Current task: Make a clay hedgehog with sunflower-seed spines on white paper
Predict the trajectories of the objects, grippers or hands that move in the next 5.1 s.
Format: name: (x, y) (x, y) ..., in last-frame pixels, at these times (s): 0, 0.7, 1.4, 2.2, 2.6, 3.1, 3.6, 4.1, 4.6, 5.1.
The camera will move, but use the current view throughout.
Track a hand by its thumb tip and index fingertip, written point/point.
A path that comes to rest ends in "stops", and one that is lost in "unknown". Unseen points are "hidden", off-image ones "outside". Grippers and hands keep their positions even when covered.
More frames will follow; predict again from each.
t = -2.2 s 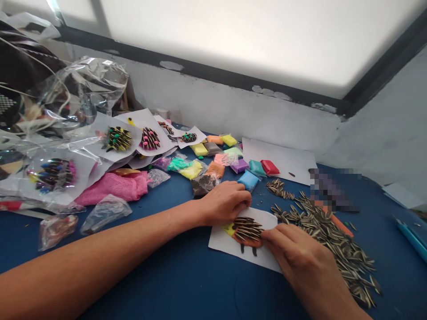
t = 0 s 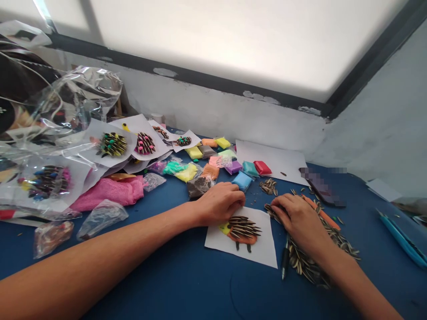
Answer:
right hand: (273, 204)/(271, 209) (289, 209)/(284, 213) (292, 213)/(286, 217) (285, 215)/(280, 217) (288, 211)/(286, 216) (276, 222)/(269, 216) (281, 210)/(279, 214) (278, 211)/(273, 210) (292, 209)/(290, 213) (284, 217)/(279, 220)

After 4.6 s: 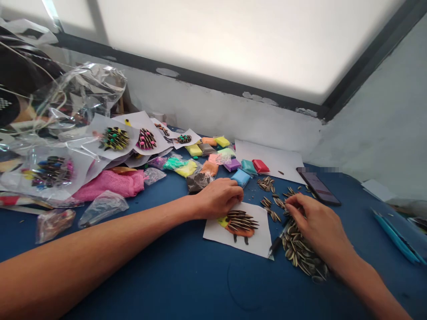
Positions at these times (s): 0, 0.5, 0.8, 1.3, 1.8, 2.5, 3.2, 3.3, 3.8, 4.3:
striped sunflower seed: hidden (275, 211) (259, 223) (252, 229) (250, 227) hidden hidden hidden hidden hidden
right hand: (289, 204)/(287, 208) (281, 211)/(276, 214) (270, 224)/(263, 227) (263, 229)/(257, 235) (262, 226)/(254, 231) (275, 219)/(272, 224) (281, 215)/(275, 216) (279, 215)/(272, 215) (278, 214)/(274, 216) (272, 212)/(266, 213)

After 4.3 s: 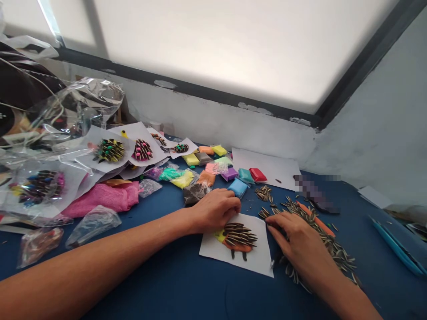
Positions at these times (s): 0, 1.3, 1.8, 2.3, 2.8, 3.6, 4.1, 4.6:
striped sunflower seed: hidden hidden hidden hidden (271, 223) (248, 245) stops
right hand: (269, 224)/(264, 224) (270, 214)/(263, 216) (277, 215)/(277, 217) (271, 226)/(269, 230) (275, 223)/(270, 227) (257, 246)/(253, 250) (254, 244)/(251, 251) (257, 247)/(255, 257)

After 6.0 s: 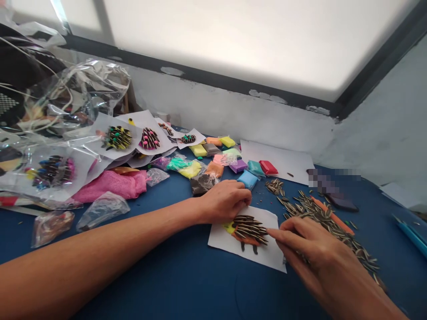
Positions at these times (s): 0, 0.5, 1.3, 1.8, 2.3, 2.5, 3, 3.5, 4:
right hand: (282, 236)/(264, 232) (281, 238)/(268, 242) (273, 236)/(272, 248) (273, 233)/(270, 243) (308, 217)/(301, 221) (301, 218)/(296, 221) (297, 214)/(291, 213) (296, 220)/(295, 226) (306, 209)/(301, 208)

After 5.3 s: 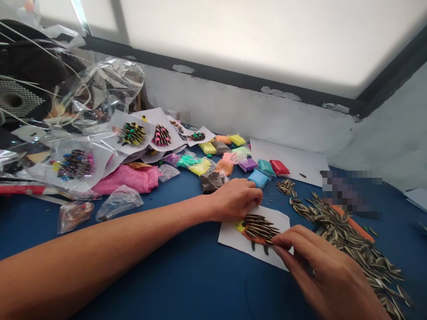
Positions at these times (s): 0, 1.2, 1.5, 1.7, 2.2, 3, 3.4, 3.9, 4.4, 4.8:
striped sunflower seed: hidden hidden hidden hidden (295, 211) (277, 246) (264, 241) (265, 240) (263, 238) hidden
right hand: (280, 243)/(272, 247) (311, 216)/(303, 217) (311, 216)/(304, 218) (312, 217)/(303, 219) (298, 212)/(294, 214) (287, 251)/(277, 251) (281, 246)/(267, 243) (276, 243)/(268, 244) (276, 242)/(267, 246) (276, 244)/(272, 249)

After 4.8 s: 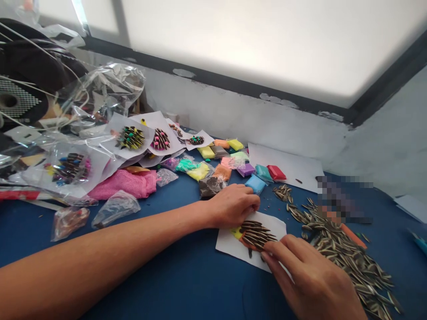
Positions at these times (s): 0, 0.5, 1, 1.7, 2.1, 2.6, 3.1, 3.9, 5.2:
dark brown clay in plastic bag: (211, 187) (211, 187) (211, 187) (211, 187) (211, 187) (223, 183) (219, 186) (244, 181) (229, 172)
left hand: (252, 207)/(254, 211) (254, 204)/(255, 209) (253, 199)/(258, 203) (260, 185)/(269, 188) (247, 186)/(256, 189) (221, 183)/(230, 179) (214, 194)/(220, 180) (241, 187)/(247, 175) (265, 124)/(267, 133)
right hand: (273, 252)/(269, 256) (299, 235)/(296, 246) (305, 245)/(300, 253) (308, 243)/(296, 244) (302, 237)/(291, 242) (299, 237)/(289, 240) stops

